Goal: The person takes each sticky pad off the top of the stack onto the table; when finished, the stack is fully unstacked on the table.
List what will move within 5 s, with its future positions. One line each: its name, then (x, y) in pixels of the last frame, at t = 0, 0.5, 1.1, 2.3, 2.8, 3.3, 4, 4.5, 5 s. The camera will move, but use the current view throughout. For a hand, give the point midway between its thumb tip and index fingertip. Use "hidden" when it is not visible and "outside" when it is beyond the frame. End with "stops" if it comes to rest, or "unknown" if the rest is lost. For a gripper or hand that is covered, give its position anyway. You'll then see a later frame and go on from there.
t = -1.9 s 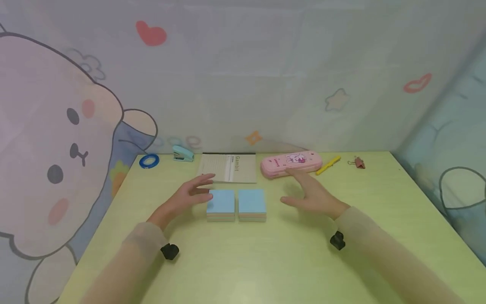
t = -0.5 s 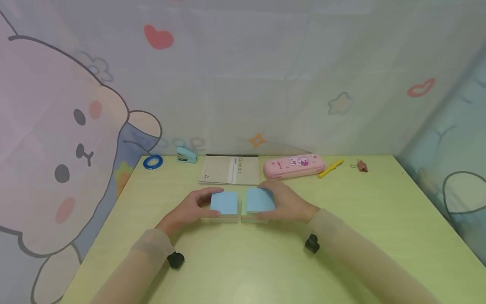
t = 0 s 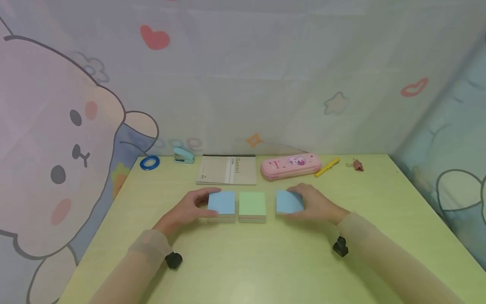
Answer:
blue sticky pad: (289, 202) (283, 209) (278, 209) hidden hidden (279, 209) stops
green sticky pad: (252, 203) (252, 203) (252, 203) (252, 204) (255, 202) (300, 199) (307, 210) stops
right hand: (282, 200) (275, 207) (271, 206) (246, 201) (249, 200) (288, 197) (296, 207) (294, 207) (283, 197)

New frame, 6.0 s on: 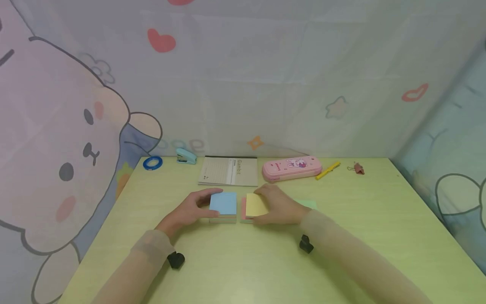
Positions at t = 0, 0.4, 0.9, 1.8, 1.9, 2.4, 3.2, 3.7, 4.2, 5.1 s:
yellow sticky pad: (257, 204) (299, 198) (335, 208) (332, 211) stops
pink sticky pad: (245, 209) (245, 209) (245, 209) (245, 209) (245, 209) (245, 209) (245, 209) (254, 209) (255, 209) (311, 200)
right hand: (252, 203) (289, 197) (322, 206) (317, 208) (317, 208) (317, 208) (270, 198) (248, 205) (249, 206) (299, 196)

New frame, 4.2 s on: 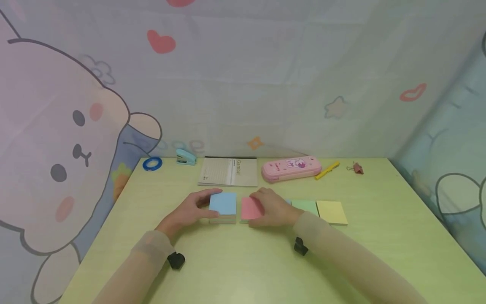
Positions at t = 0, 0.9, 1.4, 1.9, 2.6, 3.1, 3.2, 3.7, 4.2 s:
pink sticky pad: (254, 209) (310, 199) (355, 205) (365, 212) (358, 212) stops
right hand: (248, 206) (298, 196) (340, 203) (349, 210) (342, 209) (342, 210) (342, 210) (314, 190) (242, 194)

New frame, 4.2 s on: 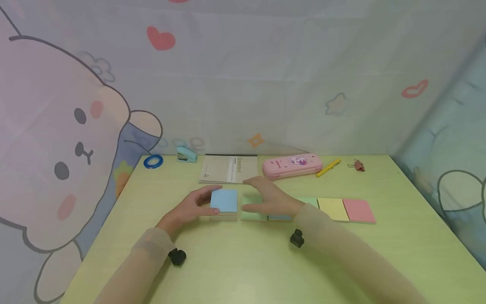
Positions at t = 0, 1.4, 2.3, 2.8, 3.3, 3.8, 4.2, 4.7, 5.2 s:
blue sticky pad: (224, 200) (231, 199) (258, 236) (260, 240) (259, 240) (255, 236) stops
right hand: (242, 191) (233, 196) (258, 232) (265, 234) (266, 234) (263, 233) (262, 231) (256, 216) (229, 198)

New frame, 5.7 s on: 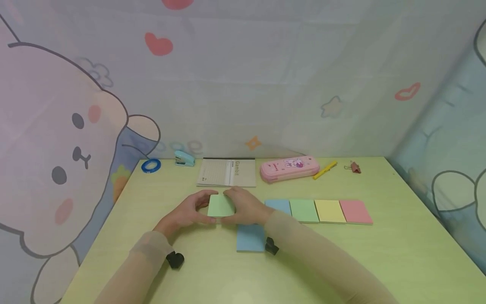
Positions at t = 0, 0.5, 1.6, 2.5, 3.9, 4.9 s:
green sticky pad: (221, 205) (227, 202) (287, 239) (283, 238) stops
right hand: (222, 203) (228, 200) (284, 234) (282, 233) (248, 204) (229, 200)

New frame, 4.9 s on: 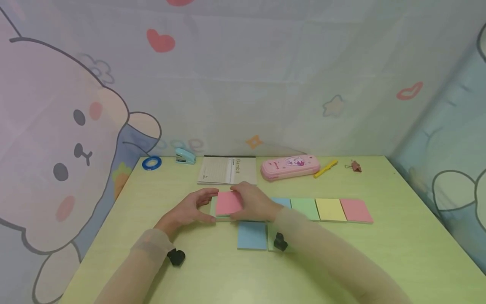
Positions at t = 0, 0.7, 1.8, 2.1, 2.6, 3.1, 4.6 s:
pink sticky pad: (229, 203) (299, 220) (318, 239) (317, 240) (312, 236) (312, 237) (306, 250)
right hand: (230, 199) (295, 216) (320, 235) (320, 234) (316, 232) (315, 232) (239, 198)

